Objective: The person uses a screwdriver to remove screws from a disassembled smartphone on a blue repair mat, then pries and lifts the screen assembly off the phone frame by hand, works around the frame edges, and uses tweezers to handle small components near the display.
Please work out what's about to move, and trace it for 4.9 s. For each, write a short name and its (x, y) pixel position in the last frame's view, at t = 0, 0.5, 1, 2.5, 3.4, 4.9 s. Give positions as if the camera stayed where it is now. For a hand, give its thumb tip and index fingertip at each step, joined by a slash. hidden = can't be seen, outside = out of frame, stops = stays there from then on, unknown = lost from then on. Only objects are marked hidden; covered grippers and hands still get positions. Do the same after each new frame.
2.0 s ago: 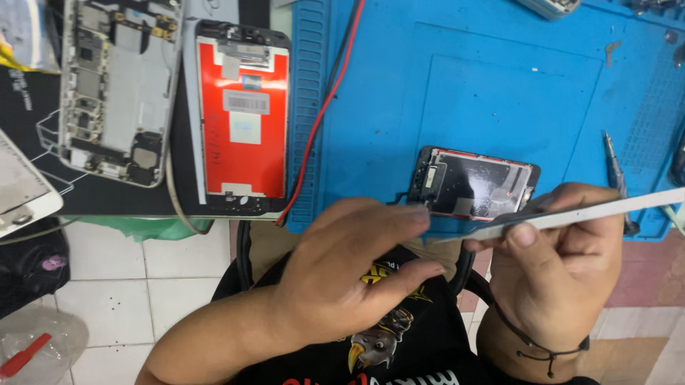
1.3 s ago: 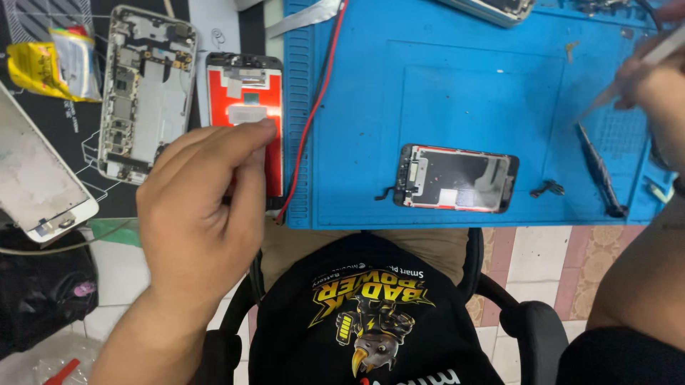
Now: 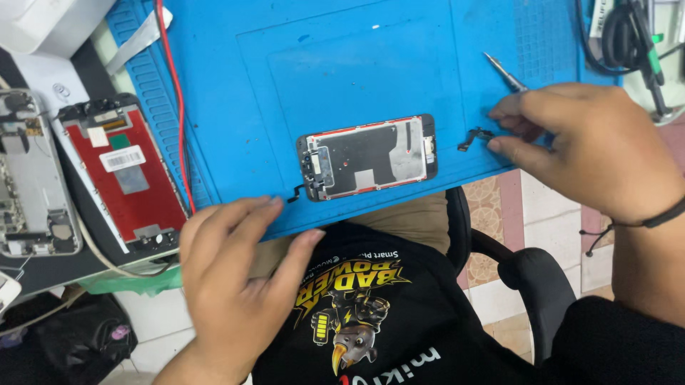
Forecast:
small black flex cable: (475, 137) (501, 128) (425, 157) (377, 181) (342, 159) (333, 152)
left hand: (309, 231)/(276, 204) (340, 206)/(298, 163) (323, 186)/(314, 176) (311, 178)/(304, 166) (297, 176)/(258, 122) (273, 172)/(236, 122)
right hand: (503, 152)/(507, 120) (512, 132)/(518, 114) (435, 159)/(425, 142) (396, 184)/(335, 172) (326, 157)/(306, 146) (303, 143)/(291, 125)

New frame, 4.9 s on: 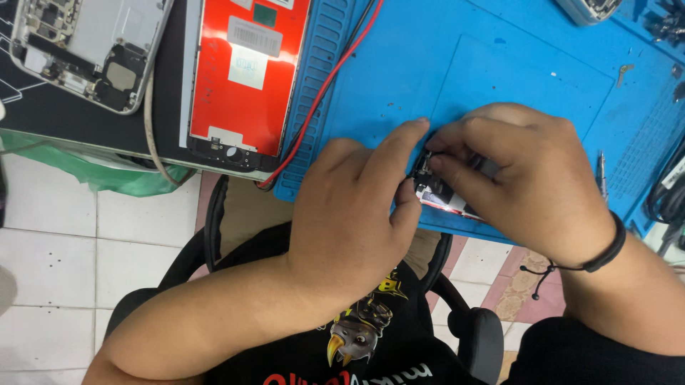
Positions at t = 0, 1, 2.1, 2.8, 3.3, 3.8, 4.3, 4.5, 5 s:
small black flex cable: (425, 178) hidden (416, 168) (409, 161) (412, 167) (411, 167) (400, 148) (400, 151) (390, 152)
left hand: (406, 185)/(420, 121) (395, 172)/(407, 110) (388, 186)/(395, 145) (387, 183)/(386, 165) (389, 194)/(391, 158) (389, 192)/(390, 149) (373, 182)/(378, 132) (368, 182)/(374, 133) (365, 175)/(364, 138)
right hand: (436, 167)/(441, 145) (435, 192)/(412, 156) (440, 184)/(426, 152) (417, 155)/(413, 133) (421, 150)/(416, 130) (418, 155)/(421, 134) (401, 138)/(410, 118) (420, 143)/(407, 119) (411, 153)/(389, 124)

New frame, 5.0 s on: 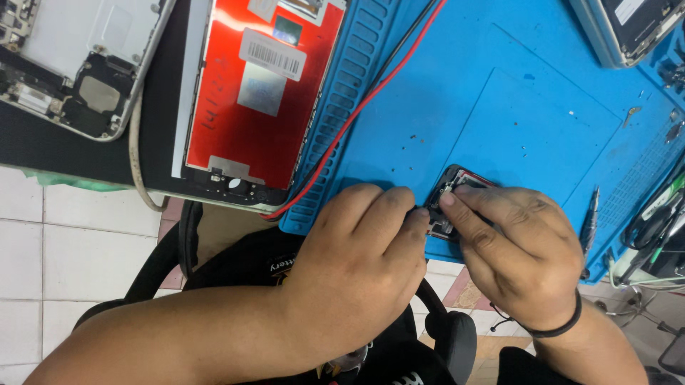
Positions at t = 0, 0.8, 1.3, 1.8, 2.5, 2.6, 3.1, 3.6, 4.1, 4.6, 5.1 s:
small black flex cable: (440, 221) hidden hidden hidden hidden hidden (427, 224) (425, 223) (407, 224) (399, 228) (395, 230)
left hand: (417, 250)/(421, 214) (405, 246)/(417, 198) (406, 252)/(410, 204) (408, 250)/(413, 205) (413, 258)/(419, 213) (414, 259)/(420, 214) (414, 270)/(420, 236) (417, 276)/(421, 251) (366, 274)/(363, 257) (376, 298)/(371, 263) (395, 324)/(393, 295)
right hand: (459, 221)/(446, 196) (447, 220)/(441, 197) (435, 220)/(431, 187) (450, 229)/(436, 191) (451, 234)/(434, 196) (454, 236)/(438, 197) (458, 247)/(439, 212) (463, 250)/(441, 217) (462, 269)/(442, 232) (460, 280)/(443, 247) (454, 287)/(438, 256)

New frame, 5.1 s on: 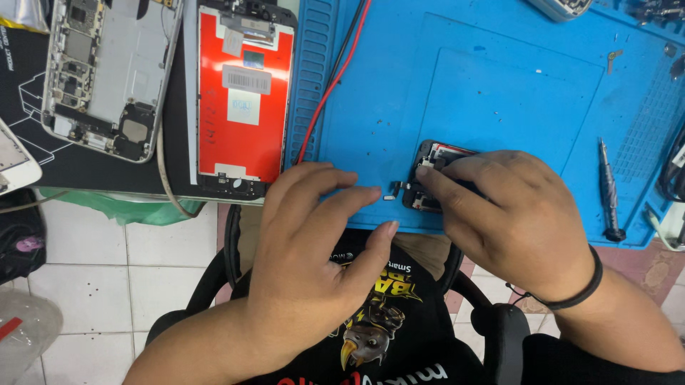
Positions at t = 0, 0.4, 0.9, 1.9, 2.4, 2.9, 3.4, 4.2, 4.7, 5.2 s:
grey precision screwdriver: (608, 190) (608, 190) (607, 185) (553, 166) (551, 169) (536, 261) (497, 281) (481, 299) (490, 305) (492, 301)
left hand: (385, 229)/(372, 194) (388, 234)/(368, 196) (339, 221)/(340, 211) (421, 276)/(413, 275) (438, 281)/(432, 280) (504, 307)/(503, 270) (480, 329)/(476, 264) (476, 353)/(486, 341) (476, 361)/(506, 348) (480, 368)/(495, 327)
right hand: (449, 207)/(422, 173) (447, 210)/(423, 176) (602, 196)/(626, 189) (605, 197)/(624, 190) (606, 202)/(626, 195) (579, 292)/(608, 276) (543, 312)/(559, 290) (526, 332)/(533, 304) (540, 333)/(546, 310) (539, 324)/(540, 301)

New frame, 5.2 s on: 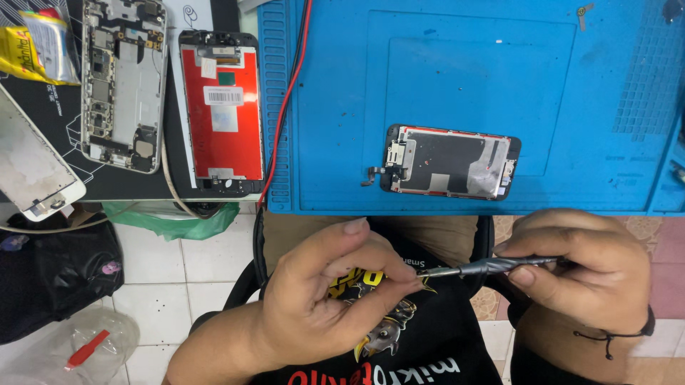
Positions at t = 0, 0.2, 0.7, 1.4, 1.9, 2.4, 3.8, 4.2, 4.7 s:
grey precision screwdriver: (489, 266) (489, 267) (488, 270) (491, 277) (580, 206) (492, 122) (544, 122) (533, 187) (526, 210)
left hand: (406, 290)/(359, 217) (404, 294)/(359, 211) (410, 293)/(353, 197) (418, 299)/(396, 217) (434, 246)/(400, 164) (425, 219)/(388, 142) (374, 187)/(335, 122) (399, 238)/(348, 110) (386, 240)/(343, 153)
right hand: (511, 270)/(510, 246) (510, 271)/(510, 248) (507, 274)/(505, 251) (518, 283)/(512, 263) (610, 226)/(606, 202) (512, 144)/(510, 108) (575, 112)/(564, 97) (580, 178)/(565, 158) (581, 215)/(566, 182)

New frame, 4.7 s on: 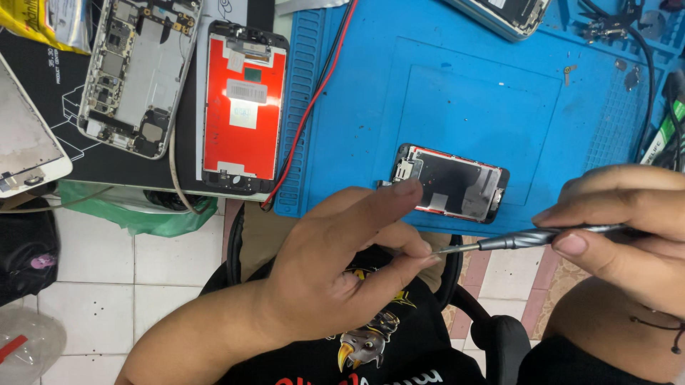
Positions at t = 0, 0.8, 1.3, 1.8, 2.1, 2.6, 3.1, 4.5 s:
grey precision screwdriver: (520, 240) (563, 204) (489, 150) (452, 147) (441, 150) (421, 151) (428, 157) (421, 156)
left hand: (420, 257)/(413, 178) (415, 253)/(392, 174) (420, 230)/(397, 163) (411, 223)/(393, 165) (391, 216)/(392, 167) (389, 205)/(387, 163) (387, 204)/(394, 165) (379, 193)/(385, 156)
right hand: (566, 248)/(555, 219) (586, 214)/(591, 195) (527, 171)/(527, 148) (480, 160)/(486, 142) (463, 159)/(470, 139) (445, 170)/(451, 150) (450, 180)/(484, 165) (438, 186)/(479, 170)

